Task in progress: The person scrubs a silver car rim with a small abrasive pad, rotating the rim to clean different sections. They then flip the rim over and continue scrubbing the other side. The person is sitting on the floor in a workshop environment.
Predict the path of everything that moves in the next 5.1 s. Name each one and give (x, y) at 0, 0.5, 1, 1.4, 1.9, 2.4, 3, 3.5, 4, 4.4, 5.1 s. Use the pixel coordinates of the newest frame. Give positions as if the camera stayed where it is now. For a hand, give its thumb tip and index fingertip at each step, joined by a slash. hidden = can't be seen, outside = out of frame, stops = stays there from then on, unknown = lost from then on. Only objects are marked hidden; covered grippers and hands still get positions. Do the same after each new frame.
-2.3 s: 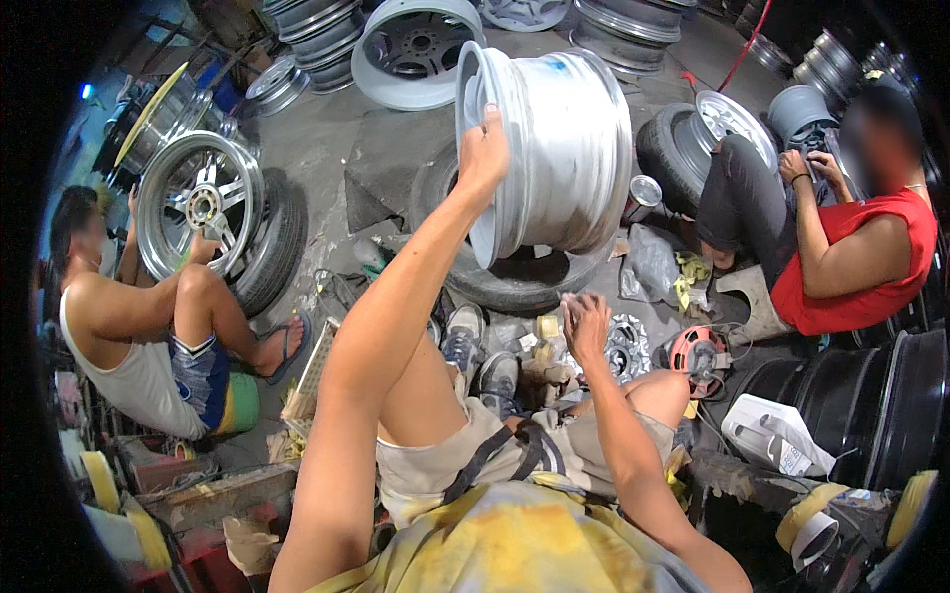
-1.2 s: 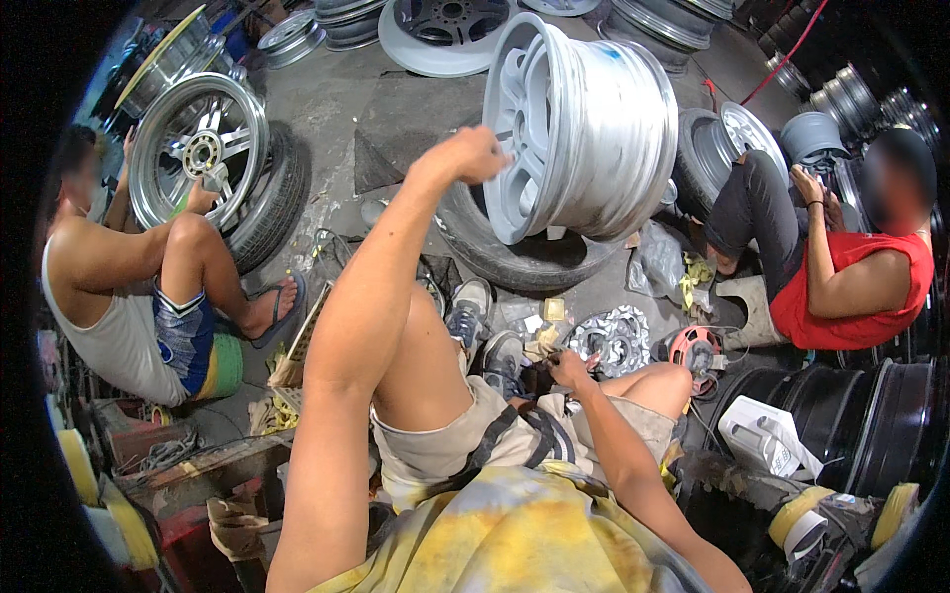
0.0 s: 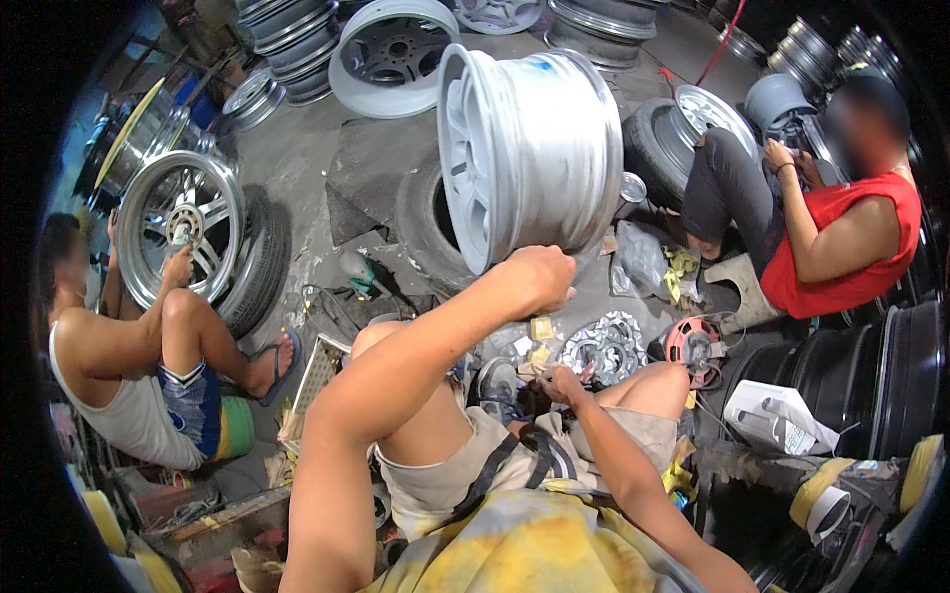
small gray abrasive pad: hidden hidden hidden (544, 373) (597, 314) (606, 293) (605, 250) (562, 138) (564, 146) (564, 142) (550, 116)
left hand: (574, 298)/(547, 285) (562, 271)/(545, 260) (583, 281)/(563, 271) (562, 282)/(538, 272) (597, 312)/(580, 313) (611, 285)/(603, 286) (606, 258)/(621, 245) (494, 49)/(471, 56) (482, 64)/(470, 76) stops
right hand: (538, 380)/(542, 380) (512, 399)/(518, 397) (579, 370)/(582, 368) (542, 379)/(549, 374) (596, 316)/(597, 326) (610, 305)/(608, 314) (604, 285)/(607, 251) (563, 169)/(563, 137) (564, 166)/(565, 146) (563, 154)/(559, 133) (559, 145)/(553, 125)

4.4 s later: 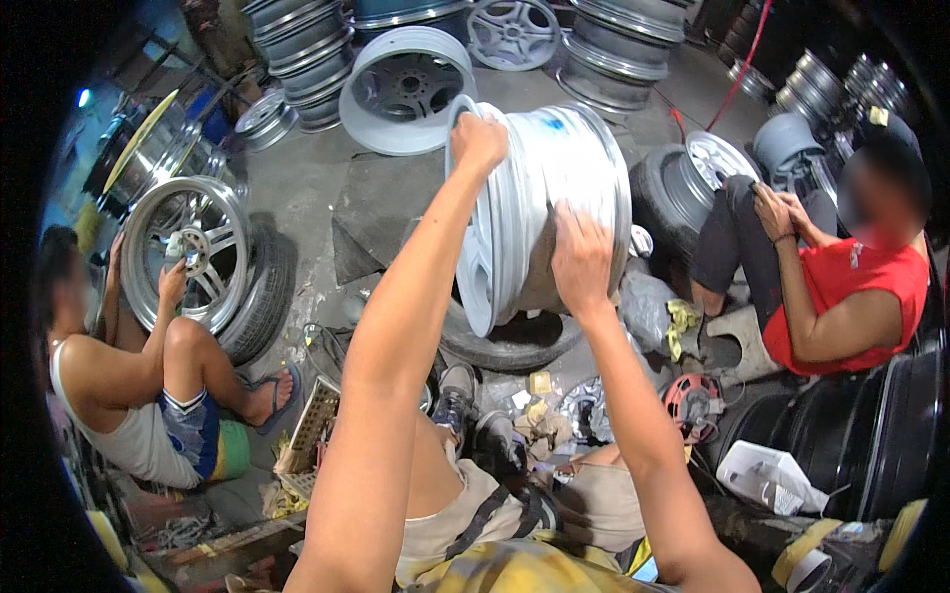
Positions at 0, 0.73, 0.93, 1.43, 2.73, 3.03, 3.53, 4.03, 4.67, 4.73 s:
small gray abrasive pad: (564, 208) (552, 178) (557, 211) (552, 206) (568, 219) (570, 217) (567, 210) (563, 198) (560, 191) (553, 201)
right hand: (563, 220)/(560, 197) (560, 210)/(555, 188) (559, 231)/(558, 208) (556, 227)/(553, 203) (573, 235)/(568, 216) (573, 223)/(569, 207) (571, 223)/(567, 208) (568, 217)/(565, 191) (565, 217)/(560, 189) (559, 225)/(553, 197)

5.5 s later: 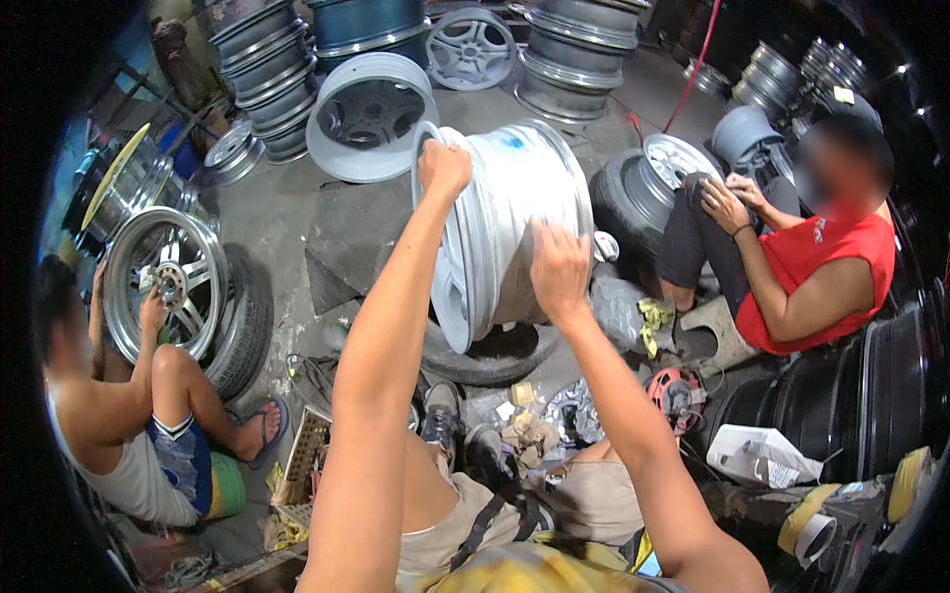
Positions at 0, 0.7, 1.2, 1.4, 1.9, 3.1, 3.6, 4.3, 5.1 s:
silver car rim: (503, 228) (502, 229) (504, 229) (504, 230) (502, 228) (505, 230) (504, 227) (502, 254) (502, 254)
small gray abrasive pad: (539, 224) (524, 217) (529, 214) (524, 225) (522, 214) (515, 205) (522, 224) (542, 375) hidden
left hand: (452, 146)/(439, 155) (448, 142)/(436, 154) (453, 140)/(441, 151) (449, 141)/(437, 152) (451, 140)/(440, 150) (444, 141)/(432, 151) (445, 140)/(432, 150) (504, 167)/(491, 141) (519, 233)/(507, 174)
right hand: (542, 242)/(538, 219) (529, 236)/(524, 212) (534, 237)/(529, 211) (531, 249)/(524, 222) (530, 236)/(523, 210) (522, 224)/(516, 200) (528, 239)/(521, 216) (552, 388)/(551, 381) (538, 419)/(546, 422)

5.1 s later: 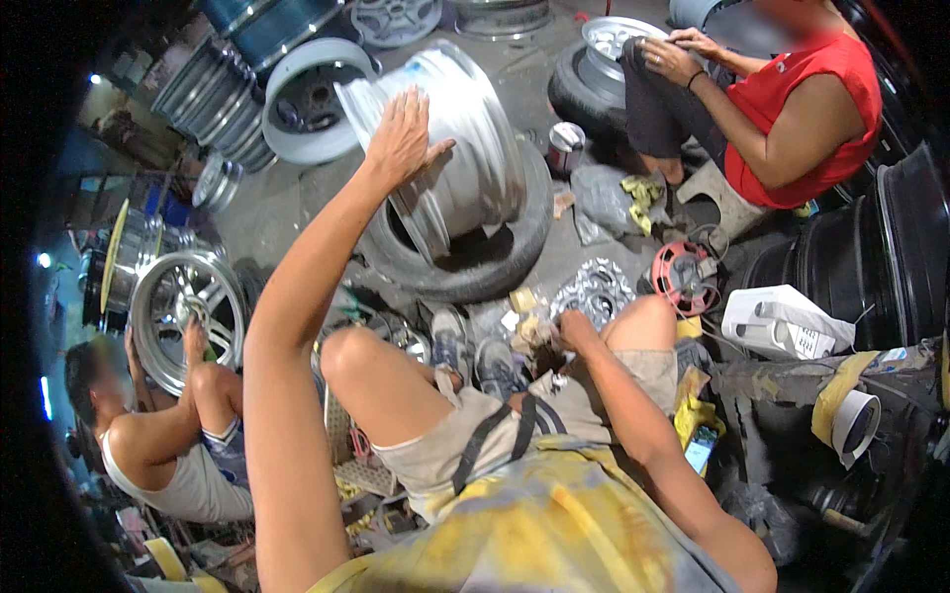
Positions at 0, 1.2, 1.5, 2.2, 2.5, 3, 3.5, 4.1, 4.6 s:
small yellowish abrasive pad: hidden hidden hidden hidden hidden hidden hidden (544, 312) (540, 270)
left hand: (452, 144)/(424, 98) (517, 268)/(482, 269) (514, 260)/(483, 261) (516, 254)/(498, 249) (500, 247)/(495, 244) (513, 248)/(490, 247) (513, 253)/(497, 252) (526, 283)/(515, 274) (533, 275)/(523, 266)
right hand: (549, 325)/(560, 327) (536, 380)/(540, 380) (544, 369)/(549, 371) (550, 339)/(556, 328) (553, 356)/(559, 354) (528, 358)/(531, 342) (525, 342)/(525, 334) (537, 312)/(548, 313) (544, 277)/(544, 268)

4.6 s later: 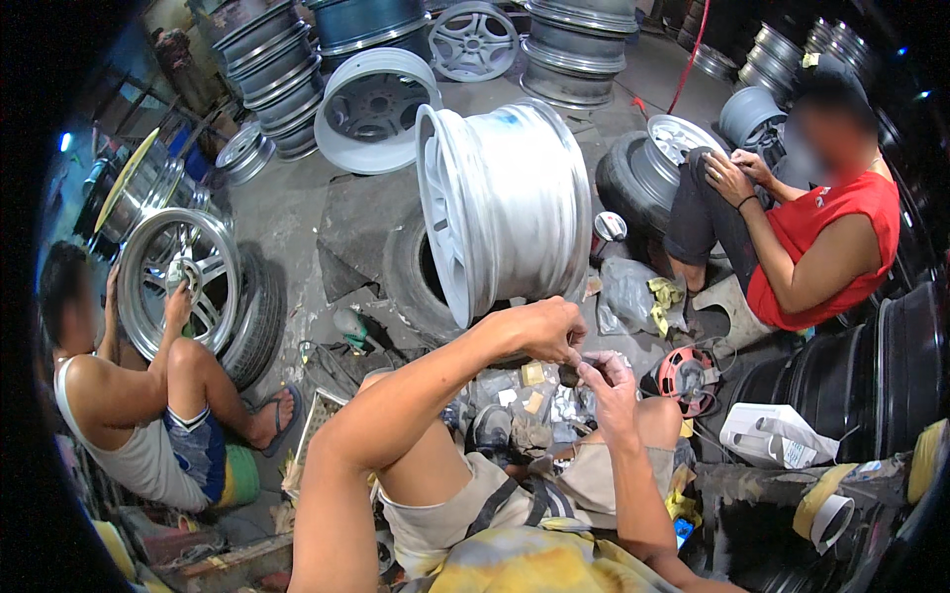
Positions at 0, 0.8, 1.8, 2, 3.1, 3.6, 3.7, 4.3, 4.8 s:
small yellowish abrasive pad: (580, 357) (603, 333) (522, 178) (519, 175) (505, 177) (509, 209) (510, 195) (499, 168) (520, 209)
left hand: (575, 362)/(564, 350) (598, 329)/(587, 317) (464, 118)/(441, 119) (456, 126)/(445, 138) (449, 126)/(436, 141) (454, 127)/(450, 142) stops
right hand: (582, 365)/(582, 356) (601, 348)/(605, 339) (531, 202)/(531, 180) (524, 190)/(525, 170) (519, 193)/(514, 175) (518, 219)/(515, 202) (520, 214)/(518, 197) (517, 191)/(513, 178) (531, 222)/(524, 204)

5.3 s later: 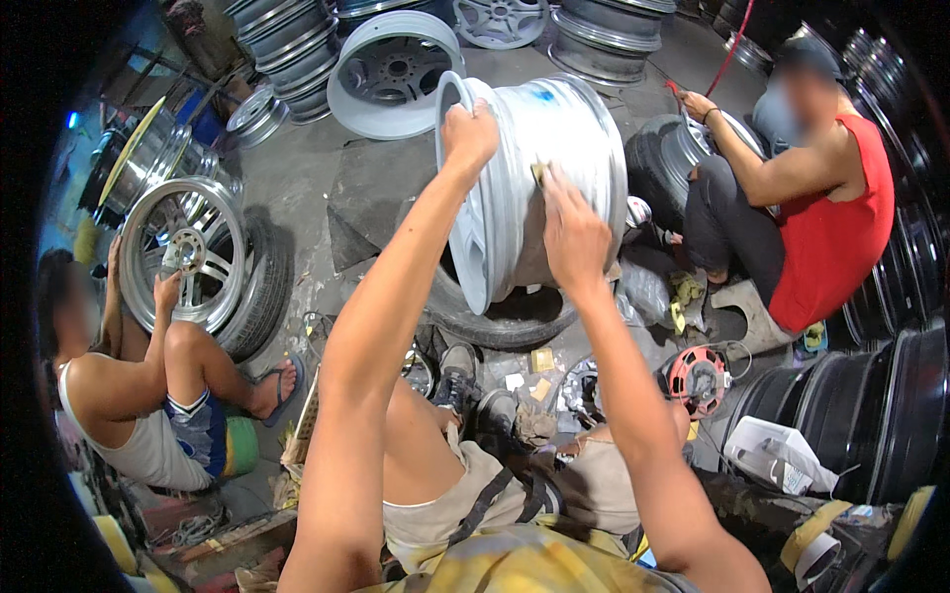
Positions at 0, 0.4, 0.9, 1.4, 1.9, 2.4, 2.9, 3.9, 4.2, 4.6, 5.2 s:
silver car rim: (531, 187) (529, 185) (514, 179) (508, 180) (522, 183) (523, 179) (523, 179) (523, 179) (526, 181) stops
small yellowish abrasive pad: (540, 170) (537, 169) (547, 131) (520, 177) (529, 227) hidden hidden hidden hidden hidden hidden
left hand: (480, 102)/(470, 117) (475, 100)/(469, 116) (459, 105)/(459, 118) (451, 104)/(450, 116) (483, 99)/(456, 84) (540, 258)/(546, 196) (563, 268)/(548, 219) (558, 187)/(551, 183) (553, 189)/(554, 164) (550, 204)/(553, 179) (553, 198)/(551, 179)
right hand: (552, 194)/(547, 168) (553, 202)/(545, 180) (550, 168)/(544, 146) (532, 205)/(529, 180) (543, 261)/(538, 232) (539, 389)/(541, 388) (542, 390)/(543, 388) (615, 213)/(612, 217) (605, 149)/(612, 158) stops

